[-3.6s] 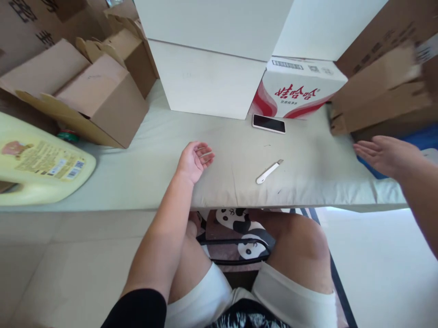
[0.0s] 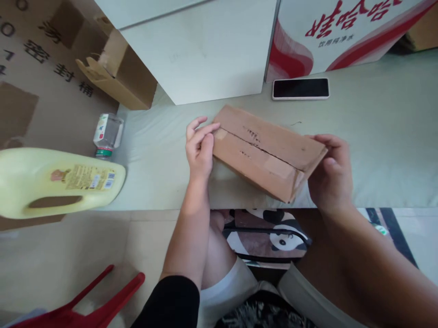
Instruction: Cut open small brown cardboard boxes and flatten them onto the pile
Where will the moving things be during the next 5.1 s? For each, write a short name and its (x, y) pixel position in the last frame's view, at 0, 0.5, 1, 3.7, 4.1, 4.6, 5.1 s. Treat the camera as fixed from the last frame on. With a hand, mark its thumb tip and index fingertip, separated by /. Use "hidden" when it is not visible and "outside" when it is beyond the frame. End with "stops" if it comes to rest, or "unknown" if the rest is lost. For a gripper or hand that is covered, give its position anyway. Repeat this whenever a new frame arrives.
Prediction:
small brown cardboard box: (266, 152) (252, 112) (258, 140) (248, 152) (228, 152) (243, 138) (244, 137)
white utility knife: (302, 152) (302, 152) (302, 152) (386, 159) (289, 158) hidden hidden
left hand: (209, 133)/(215, 127) (192, 130)/(209, 137) (237, 157)/(232, 165) (209, 137)/(207, 124) (179, 132)/(187, 127) (206, 134)/(215, 136) (178, 130)/(200, 130)
right hand: (319, 158)/(312, 142) (281, 177)/(270, 146) unknown

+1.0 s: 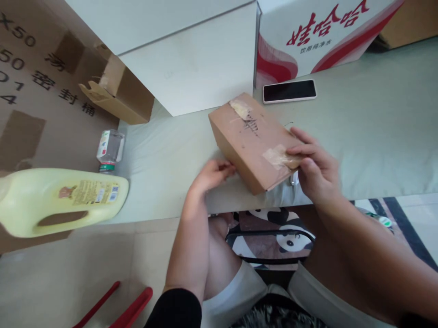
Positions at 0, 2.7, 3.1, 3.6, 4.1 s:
small brown cardboard box: (252, 143) (244, 154) (226, 155) (237, 142) (238, 141)
white utility knife: (294, 177) (373, 154) (285, 159) hidden hidden
left hand: (234, 161)/(230, 168) (205, 144)/(203, 132) (178, 142)/(185, 136) (203, 141)/(212, 142) (177, 140)/(197, 138)

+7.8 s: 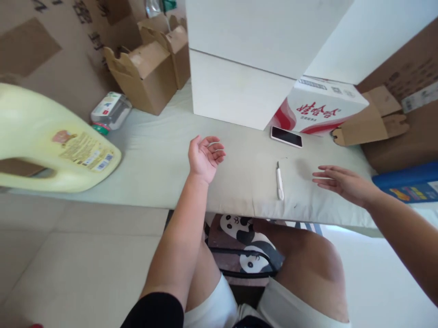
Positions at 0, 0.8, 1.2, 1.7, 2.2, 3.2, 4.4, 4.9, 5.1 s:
small brown cardboard box: (145, 78) (145, 78) (160, 99) (233, 162) (234, 170) (216, 140) (250, 159) stops
white utility knife: (279, 181) (279, 181) (279, 181) hidden hidden (273, 173) (306, 158) (335, 171) (324, 176)
left hand: (199, 135)/(215, 140) (137, 147)/(139, 157) (128, 147)/(134, 157) (148, 126)/(172, 125) (198, 124)/(202, 138) (189, 126)/(193, 125) (253, 155)/(249, 145) stops
right hand: (319, 172)/(318, 170) (154, 124)/(141, 114) (150, 95)/(155, 92) (263, 191)/(259, 190) (285, 183)/(282, 174) (275, 182)/(274, 175) (303, 166)/(304, 163) (320, 159)/(299, 157) (296, 163)/(281, 164)

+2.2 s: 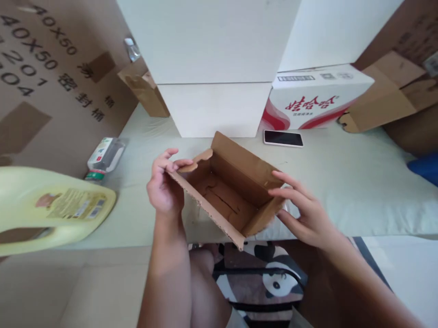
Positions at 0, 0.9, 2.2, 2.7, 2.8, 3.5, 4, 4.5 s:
small brown cardboard box: (226, 191) (208, 159) (246, 173) (251, 172) (248, 172) (249, 174) (232, 170) (224, 166)
white utility knife: hidden (274, 184) (303, 172) (324, 193) (309, 199) (313, 206) (299, 189) (287, 168)
left hand: (155, 169)/(172, 175) (165, 160)/(171, 156) (235, 178)/(233, 165) (236, 178)/(234, 164) (235, 178)/(234, 164) (236, 178)/(235, 166) (216, 173)/(214, 162) (201, 161)/(204, 160)
right hand: (276, 207)/(268, 199) (277, 195)/(276, 185) (296, 182)/(298, 177) (308, 178)/(285, 175) (279, 186)/(266, 187) (273, 190)/(265, 199) (285, 181)/(280, 174) (264, 200)/(254, 185)

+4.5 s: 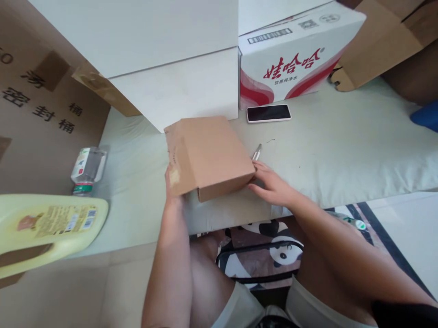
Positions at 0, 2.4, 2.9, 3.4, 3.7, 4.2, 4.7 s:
small brown cardboard box: (209, 157) (250, 213) (235, 181) (220, 155) (217, 155) (223, 150) (199, 155)
left hand: (172, 158)/(180, 156) (204, 178)/(198, 167) unknown

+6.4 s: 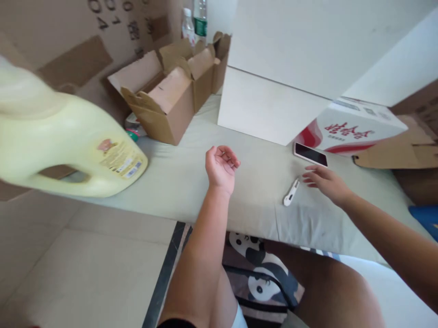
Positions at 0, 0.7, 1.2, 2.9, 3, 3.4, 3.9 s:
small brown cardboard box: (157, 102) (180, 118) (277, 202) (236, 161) (229, 150) (260, 164) (228, 184)
left hand: (213, 146)/(227, 152) (159, 146)/(178, 152) (207, 138)/(230, 146) unknown
right hand: (301, 172)/(304, 171) (187, 131)/(186, 130) unknown

